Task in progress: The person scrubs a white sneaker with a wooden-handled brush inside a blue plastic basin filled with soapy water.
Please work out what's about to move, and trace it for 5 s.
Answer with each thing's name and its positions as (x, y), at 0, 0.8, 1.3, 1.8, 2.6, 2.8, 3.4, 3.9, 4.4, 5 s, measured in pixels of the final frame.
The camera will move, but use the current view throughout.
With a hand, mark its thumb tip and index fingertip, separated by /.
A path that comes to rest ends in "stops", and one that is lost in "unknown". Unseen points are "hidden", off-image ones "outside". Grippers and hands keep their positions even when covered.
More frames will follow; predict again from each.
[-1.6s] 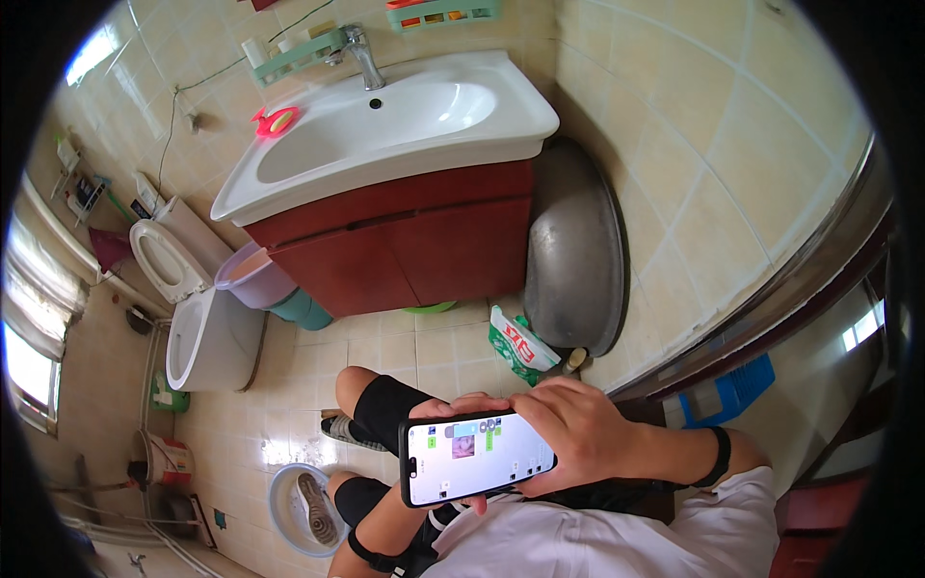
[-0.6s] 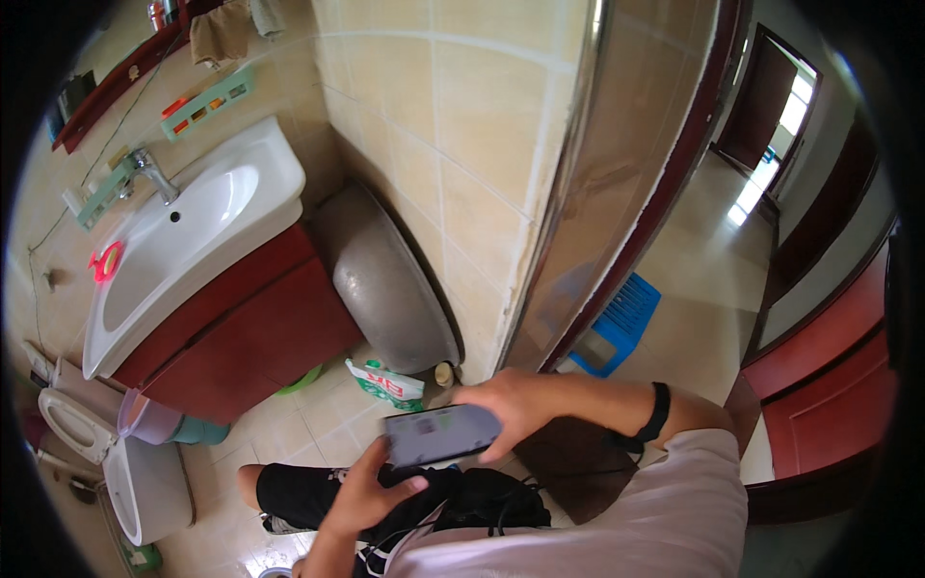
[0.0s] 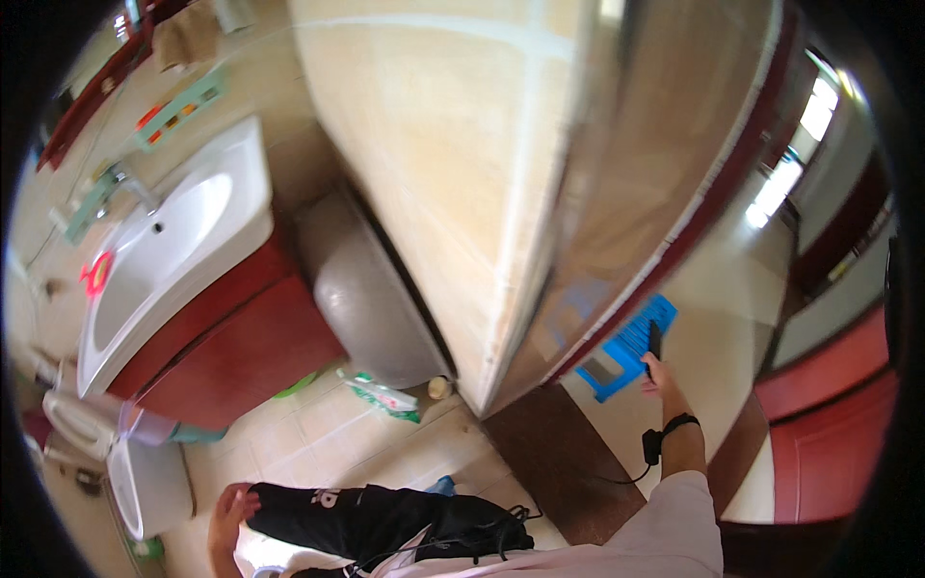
left hand: (249, 502)/(253, 494) outside outside outside outside outside unknown
right hand: (634, 366)/(634, 384) (446, 455)/(458, 447) (539, 443)/(547, 433) (297, 533)/(296, 526) outside outside outside (171, 557)/(190, 564) (167, 544)/(188, 539) (162, 565)/(177, 560)

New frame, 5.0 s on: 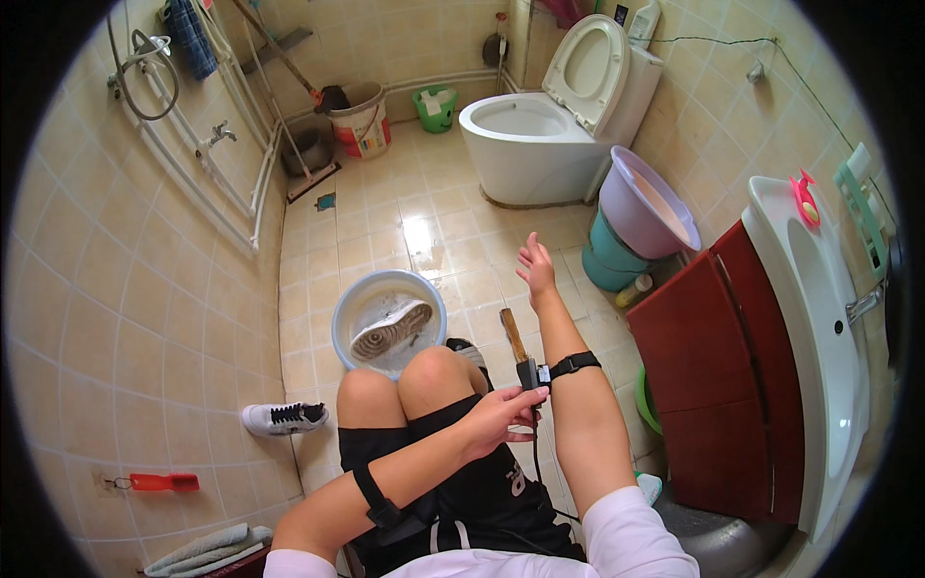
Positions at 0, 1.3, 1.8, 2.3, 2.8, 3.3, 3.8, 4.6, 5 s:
wooden scrub brush with blue bristles: (513, 335) (513, 335) (513, 335) (513, 335) (470, 316) (443, 354) (435, 355) (440, 360) (430, 360)
left hand: (548, 397)/(543, 412) (201, 353)/(207, 355) (279, 356)/(282, 361) (364, 369)/(357, 351) (368, 374)/(361, 356) (368, 369)/(362, 351) (374, 374)/(367, 359) (373, 342)/(375, 354) (384, 372)/(372, 358)
right hand: (538, 236)/(533, 244) (562, 285)/(549, 292) (522, 319)/(529, 324) (510, 348)/(527, 336) (467, 316)/(473, 306) (417, 374)/(424, 371) (420, 371)/(423, 365) (417, 373)/(421, 371) (416, 377)/(417, 375)

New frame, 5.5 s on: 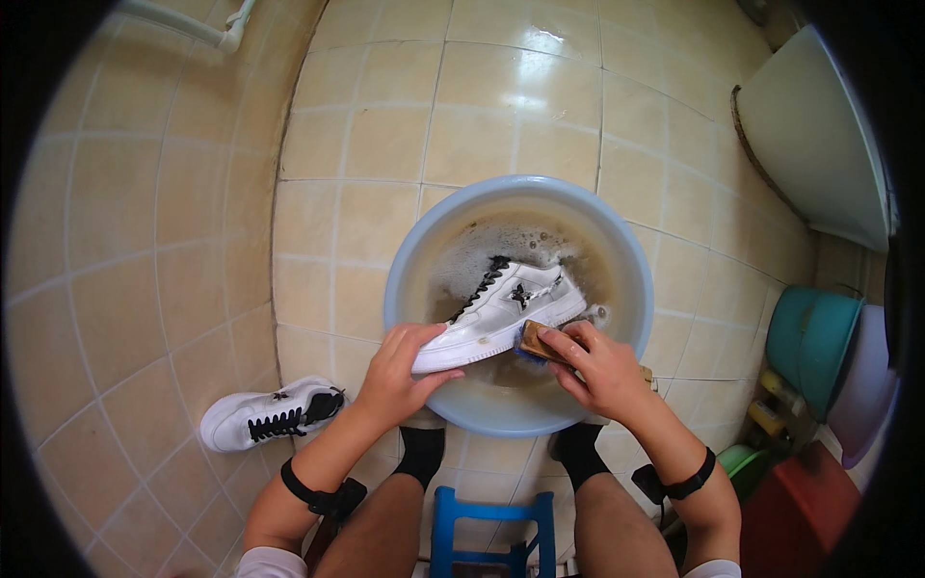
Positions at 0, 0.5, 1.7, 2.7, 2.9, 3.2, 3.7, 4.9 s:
white sneaker with black laces: (502, 314) (502, 323) (511, 329) (511, 339) (513, 332) (509, 346) (512, 335) (514, 333)
wooden scrub brush with blue bristles: (561, 348) (529, 371) (519, 374) (549, 352) (522, 374) (546, 357) (543, 352) (529, 342)
left hand: (462, 386)/(449, 341) (473, 400)/(470, 355) (444, 406)/(466, 395) (452, 409)/(461, 410) (452, 412)/(466, 412) (454, 412)/(468, 411) (450, 407)/(464, 398) (454, 409)/(468, 396)
right hand: (560, 379)/(547, 339) (523, 400)/(511, 369) (518, 404)/(511, 366) (535, 382)/(527, 352) (522, 399)/(516, 361) (533, 389)/(530, 354) (536, 382)/(536, 348) (527, 366)/(525, 333)

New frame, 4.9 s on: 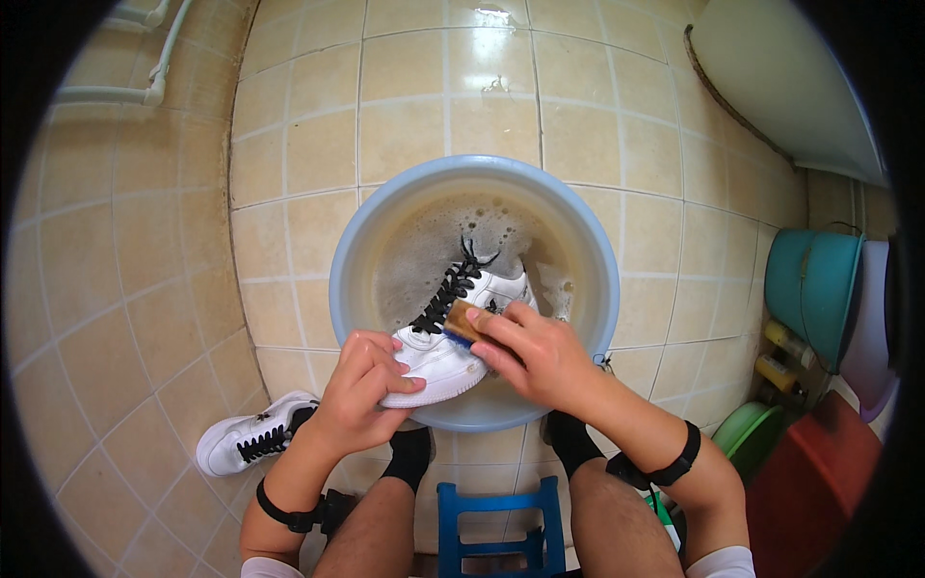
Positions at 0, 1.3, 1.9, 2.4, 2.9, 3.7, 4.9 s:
white sneaker with black laces: (451, 329) (449, 320) (429, 313) (431, 317) (383, 349) (400, 330) (419, 330)
wooden scrub brush with blue bristles: (488, 332) (545, 295) (537, 287) (418, 361) (474, 350) (463, 372) (516, 347)
left hand: (413, 414)/(419, 400) (417, 399)/(399, 376) (382, 373)/(351, 319) (379, 378)/(360, 348) (412, 417)/(388, 383) (442, 396)/(415, 358) (455, 393)/(432, 354)
right hand: (488, 359)/(480, 324) (527, 280)/(543, 268) (525, 282)/(538, 270) (429, 395)/(402, 361) (480, 387)/(456, 354) (478, 404)/(446, 382) (519, 386)/(506, 350)

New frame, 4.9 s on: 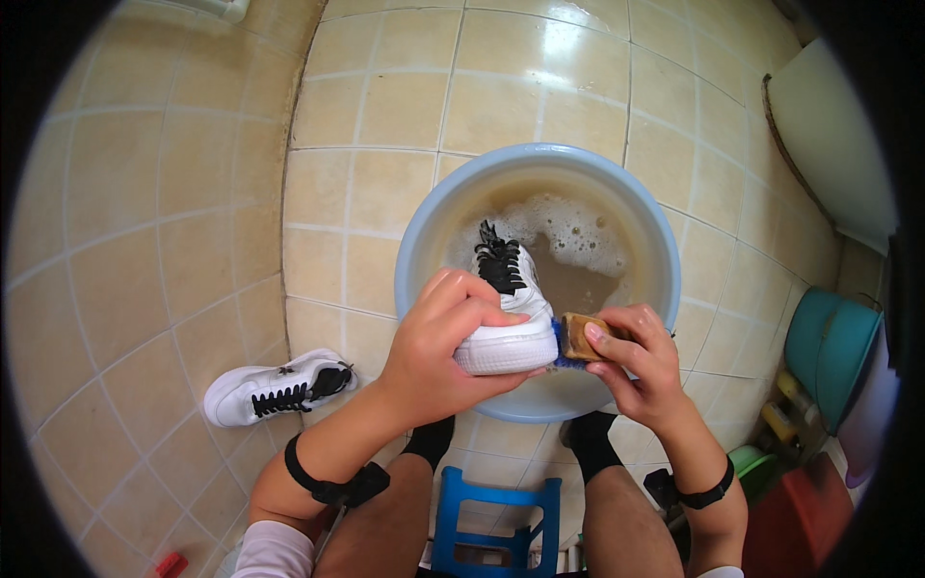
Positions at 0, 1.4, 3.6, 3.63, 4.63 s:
white sneaker with black laces: (509, 306) (456, 300) (482, 304) (483, 304) (473, 297)
wooden scrub brush with blue bristles: (596, 341) (538, 342) (552, 297) (553, 297) (527, 313)
left hand: (530, 377)/(522, 334) (443, 381)/(436, 318) (505, 399)/(458, 293) (505, 398)/(458, 293) (489, 399)/(447, 305)
right hand: (588, 381)/(589, 342) (533, 371)/(530, 335) (532, 336)/(531, 289) (531, 335)/(532, 289) (510, 346)/(511, 298)

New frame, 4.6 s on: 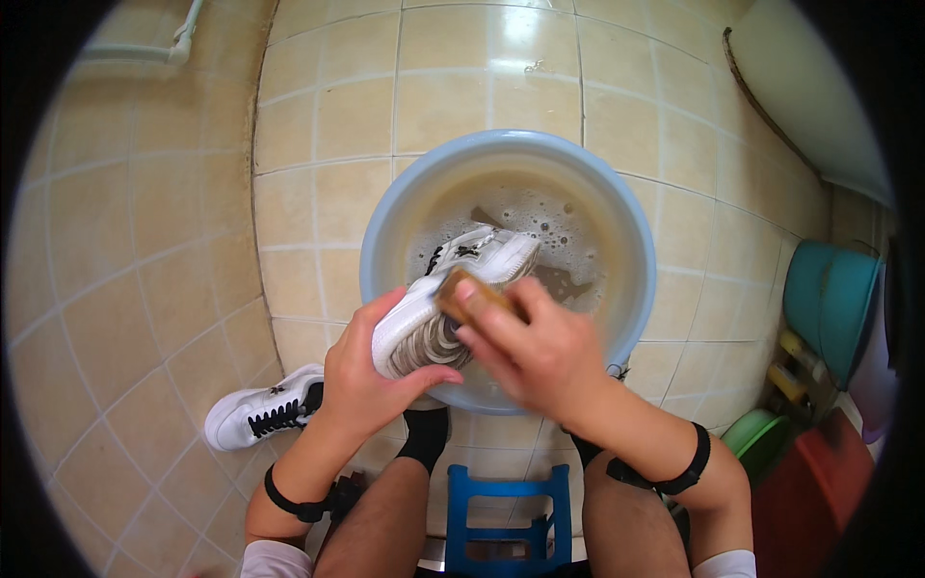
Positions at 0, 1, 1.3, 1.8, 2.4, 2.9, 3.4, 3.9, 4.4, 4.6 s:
white sneaker with black laces: (445, 296) (417, 299) (417, 299) (417, 299) (417, 299) (419, 298) (430, 310) (438, 333) (444, 336) (452, 324)
wooden scrub brush with blue bristles: (488, 308) (561, 320) (566, 322) (574, 310) (568, 309) (539, 281) (499, 313) (497, 325) (482, 347) (465, 361)
left hand: (464, 398)/(408, 309) (233, 350)/(378, 327) (295, 331)/(439, 335) (545, 364)/(538, 354) (518, 376)/(515, 360) (367, 347)/(354, 315) (392, 382)/(365, 341) (417, 429)/(399, 378) (419, 427)/(403, 375) (422, 409)/(388, 344)
right hand: (477, 343)/(469, 294) (546, 287)/(558, 283) (551, 289)/(560, 286) (564, 286)/(576, 275) (557, 292)/(569, 276) (539, 298)/(544, 255) (499, 342)/(489, 292) (493, 365)/(477, 323) (488, 384)/(469, 344) (470, 399)/(445, 358)

